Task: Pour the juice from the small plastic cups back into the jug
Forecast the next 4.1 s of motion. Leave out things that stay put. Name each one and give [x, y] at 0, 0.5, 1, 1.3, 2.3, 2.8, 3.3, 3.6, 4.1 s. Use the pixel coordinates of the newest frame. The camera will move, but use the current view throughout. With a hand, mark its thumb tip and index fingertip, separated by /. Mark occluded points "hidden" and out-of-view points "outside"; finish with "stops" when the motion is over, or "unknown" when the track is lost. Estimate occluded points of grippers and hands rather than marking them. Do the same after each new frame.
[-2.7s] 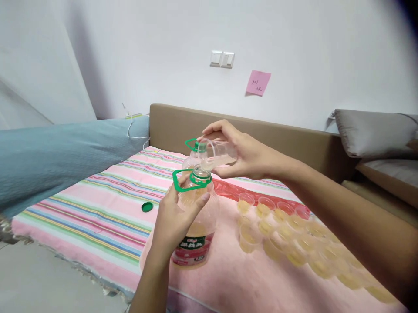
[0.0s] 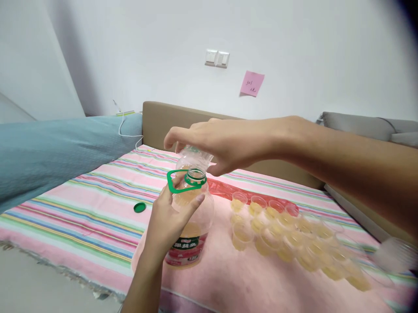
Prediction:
right hand: [210, 172]/[171, 158] [210, 170]/[172, 156] [210, 167]/[171, 146] [211, 166]/[169, 149] [215, 164]/[170, 160] [217, 163]/[171, 161] [217, 162]/[170, 160] [218, 161]/[171, 159] [221, 157]/[172, 155]

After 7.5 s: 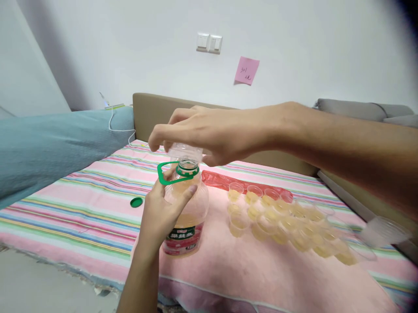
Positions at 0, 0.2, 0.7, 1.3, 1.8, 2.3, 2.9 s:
small clear plastic cup: [185, 151] [186, 152] [190, 144] [188, 148] stops
right hand: [207, 148]/[157, 152] [205, 149]/[158, 153] [204, 155]/[164, 145] [208, 153]/[159, 148] [208, 150]/[160, 148] [209, 149]/[163, 147] [210, 148]/[159, 146]

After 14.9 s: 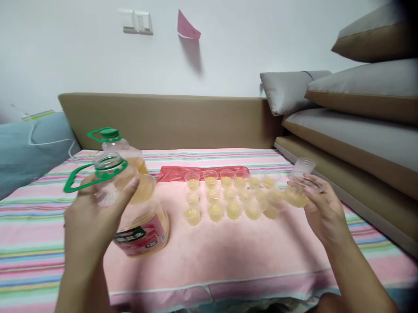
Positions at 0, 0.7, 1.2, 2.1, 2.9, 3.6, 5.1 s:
open juice jug with green handle: [129, 210] [122, 221] stops
small clear plastic cup: [297, 191] [158, 150] [128, 152] [126, 148] [122, 145] [117, 145] [98, 145]
left hand: [135, 180]/[116, 184] [129, 196]/[110, 177] [130, 196]/[117, 178] [130, 196]/[113, 174] stops
right hand: [303, 186]/[306, 177] [139, 149]/[161, 132] [109, 168]/[132, 140] [114, 173]/[121, 141] [116, 171]/[110, 140] [109, 174]/[101, 142] [103, 180]/[91, 154]

